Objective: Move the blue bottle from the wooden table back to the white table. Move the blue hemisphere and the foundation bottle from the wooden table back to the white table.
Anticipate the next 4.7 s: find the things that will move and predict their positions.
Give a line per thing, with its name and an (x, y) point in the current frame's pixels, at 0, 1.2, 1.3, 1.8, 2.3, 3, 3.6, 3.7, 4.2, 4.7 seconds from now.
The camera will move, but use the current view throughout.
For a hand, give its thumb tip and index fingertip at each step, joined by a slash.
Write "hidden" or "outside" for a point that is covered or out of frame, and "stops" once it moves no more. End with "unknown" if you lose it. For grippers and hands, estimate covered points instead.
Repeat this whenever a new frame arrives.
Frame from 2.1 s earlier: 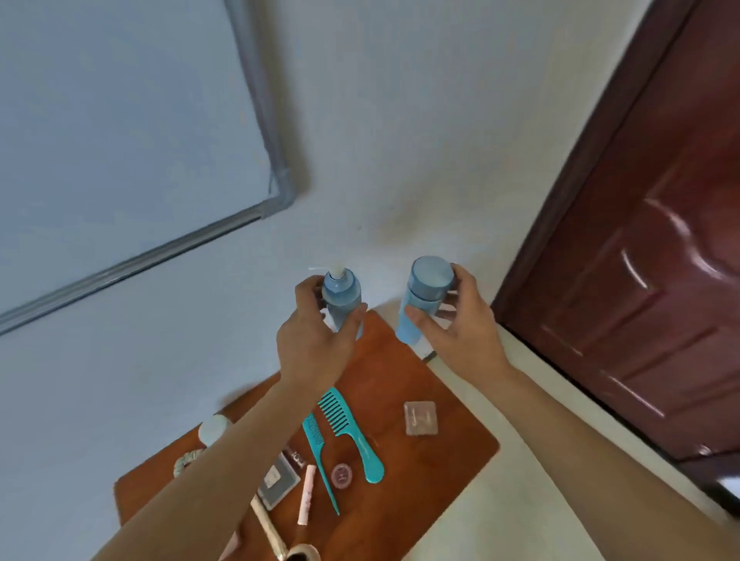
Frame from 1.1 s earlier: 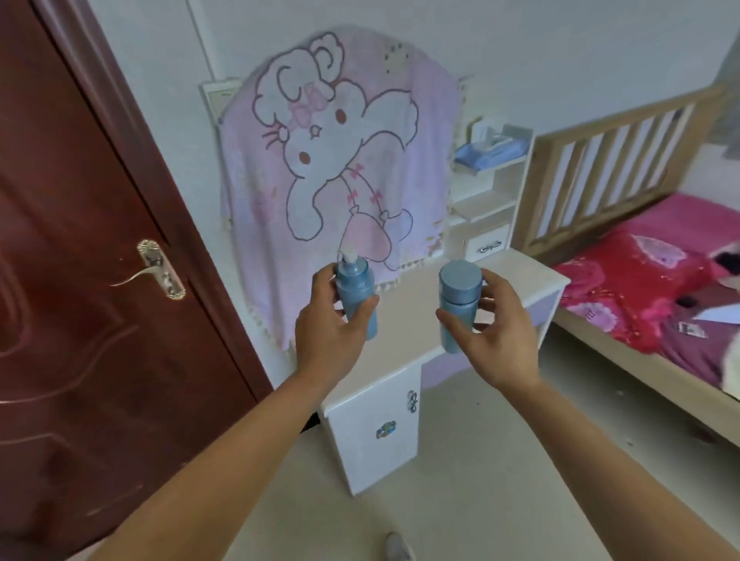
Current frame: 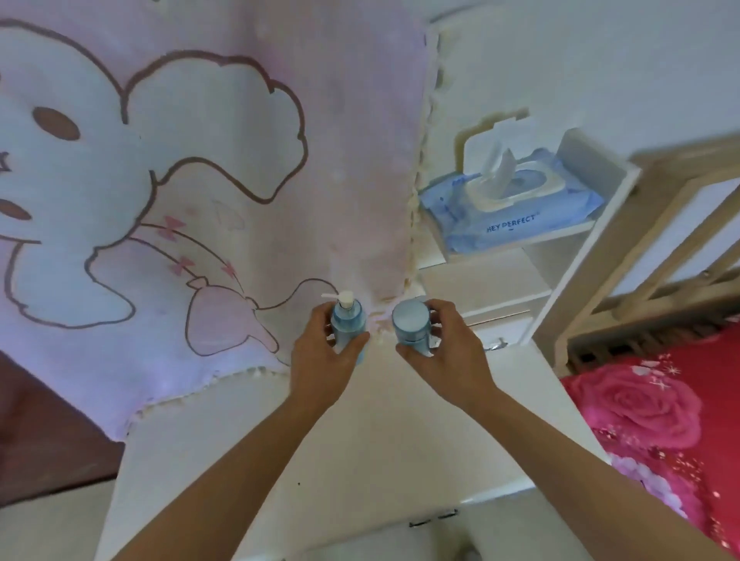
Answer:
blue pump bottle: (348, 323) (363, 337) stops
left hand: (367, 334)/(342, 305) (352, 338)/(339, 318) (331, 324)/(330, 318) outside unknown
right hand: (395, 346)/(422, 307) (404, 343)/(410, 301) (399, 333)/(401, 293) (180, 267)/(158, 237) unknown

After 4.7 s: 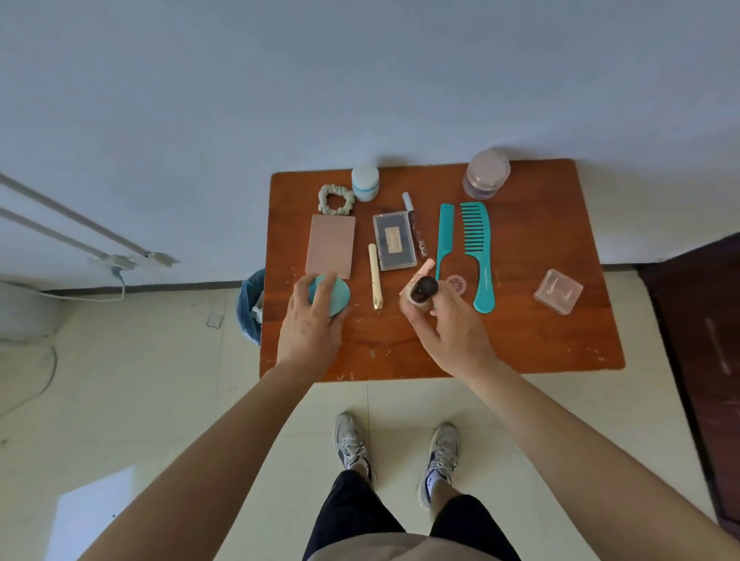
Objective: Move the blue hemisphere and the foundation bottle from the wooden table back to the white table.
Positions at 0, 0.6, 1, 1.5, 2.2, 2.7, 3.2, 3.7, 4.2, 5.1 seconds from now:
teal hemisphere: (331, 295) outside outside hidden hidden hidden outside outside outside hidden
foundation bottle with black cap: (422, 291) outside hidden hidden hidden hidden hidden outside outside hidden
left hand: (345, 308)/(332, 270) (587, 25)/outside outside unknown
right hand: (405, 303)/(414, 293) outside unknown

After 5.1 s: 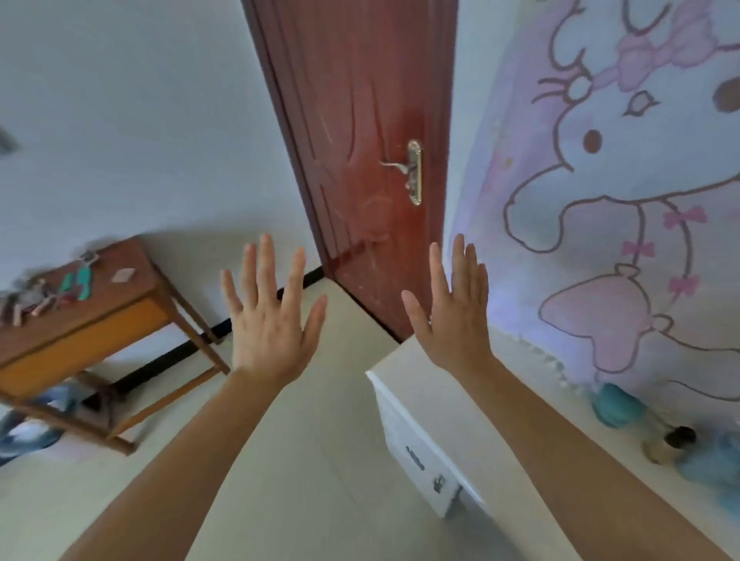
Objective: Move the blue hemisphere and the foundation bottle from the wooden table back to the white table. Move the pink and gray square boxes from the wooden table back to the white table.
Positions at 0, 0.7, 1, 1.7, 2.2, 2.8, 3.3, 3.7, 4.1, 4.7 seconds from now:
flat pink rectangular box: hidden outside outside outside outside outside outside (37, 220) (136, 255) (329, 364)
flat gray rectangular box: hidden (29, 298) (29, 298) (29, 298) (29, 298) (18, 286) (32, 230) (83, 247) (148, 317) (329, 497)
left hand: (319, 297)/(295, 251) outside outside outside outside outside outside (37, 239)/(37, 216) (125, 283)/(136, 255) (305, 393)/(331, 366)
right hand: (410, 292)/(436, 247) (6, 289)/(7, 243) (18, 261)/(15, 228) (5, 267)/outside (25, 305)/(16, 290) (18, 299)/(10, 282) (21, 249)/(28, 221) (61, 263)/(90, 235) (118, 330)/(161, 301) (284, 492)/(350, 485)

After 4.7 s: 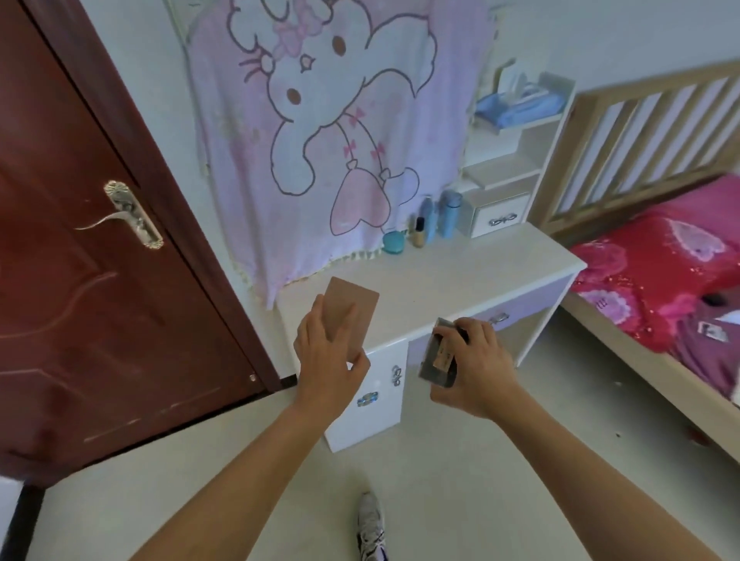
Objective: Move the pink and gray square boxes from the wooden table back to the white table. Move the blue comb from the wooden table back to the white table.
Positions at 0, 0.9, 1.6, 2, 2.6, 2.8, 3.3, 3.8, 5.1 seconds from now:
flat pink rectangular box: (348, 315) (432, 247) (443, 254) stops
flat gray rectangular box: (443, 354) (478, 253) (462, 248) stops
left hand: (358, 354)/(355, 308) (441, 261)/(434, 243) (452, 257)/(445, 253) (445, 248)/(435, 242) (325, 276)/(285, 279) (229, 394)/(154, 416) unknown
right hand: (432, 393)/(439, 333) (479, 266)/(472, 242) (474, 253)/(460, 245) (473, 235)/(467, 230) (367, 253)/(347, 236) (286, 319)/(250, 294) outside unknown

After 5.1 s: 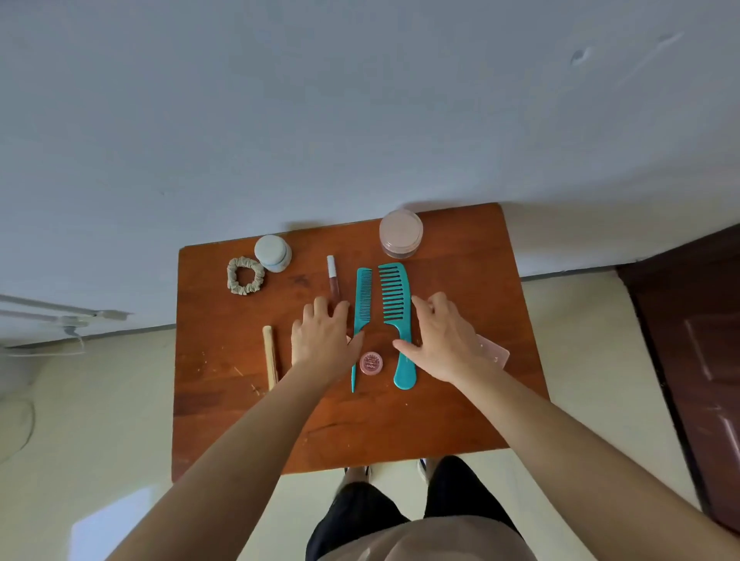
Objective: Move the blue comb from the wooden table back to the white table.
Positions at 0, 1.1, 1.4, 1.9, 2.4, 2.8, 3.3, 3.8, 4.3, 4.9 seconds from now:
teal tail comb: (360, 320) (319, 306) (301, 292) (546, 328) hidden hidden hidden hidden outside outside
teal wide-tooth comb: (400, 323) (403, 318) (396, 318) (713, 422) hidden hidden hidden hidden outside outside
left hand: (363, 326)/(343, 299) (321, 311)/(314, 300) (296, 302)/(297, 280) (520, 355)/(537, 347) unknown
right hand: (390, 335)/(415, 292) (412, 338)/(427, 314) (399, 337)/(412, 330) (685, 479)/(686, 457) unknown

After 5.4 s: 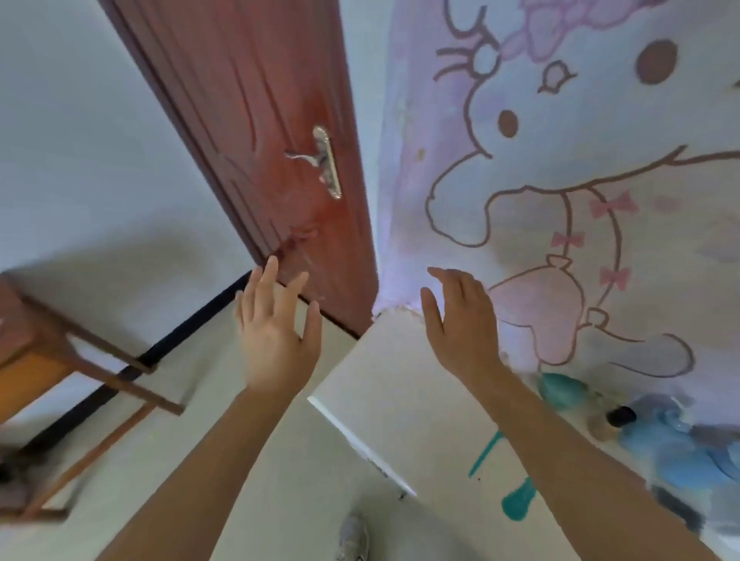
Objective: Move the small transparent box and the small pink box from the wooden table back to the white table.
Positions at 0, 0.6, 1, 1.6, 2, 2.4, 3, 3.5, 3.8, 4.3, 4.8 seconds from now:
small round pink box: outside outside outside outside outside outside outside outside outside outside (364, 328)
small transparent square box: outside outside outside outside outside outside outside outside outside outside (470, 440)
left hand: (311, 304)/(302, 280) outside outside outside outside outside outside outside outside (8, 523)/(9, 514) (371, 335)/(377, 331)
right hand: (429, 292)/(433, 273) outside outside outside outside outside outside outside outside outside (426, 441)/(471, 441)

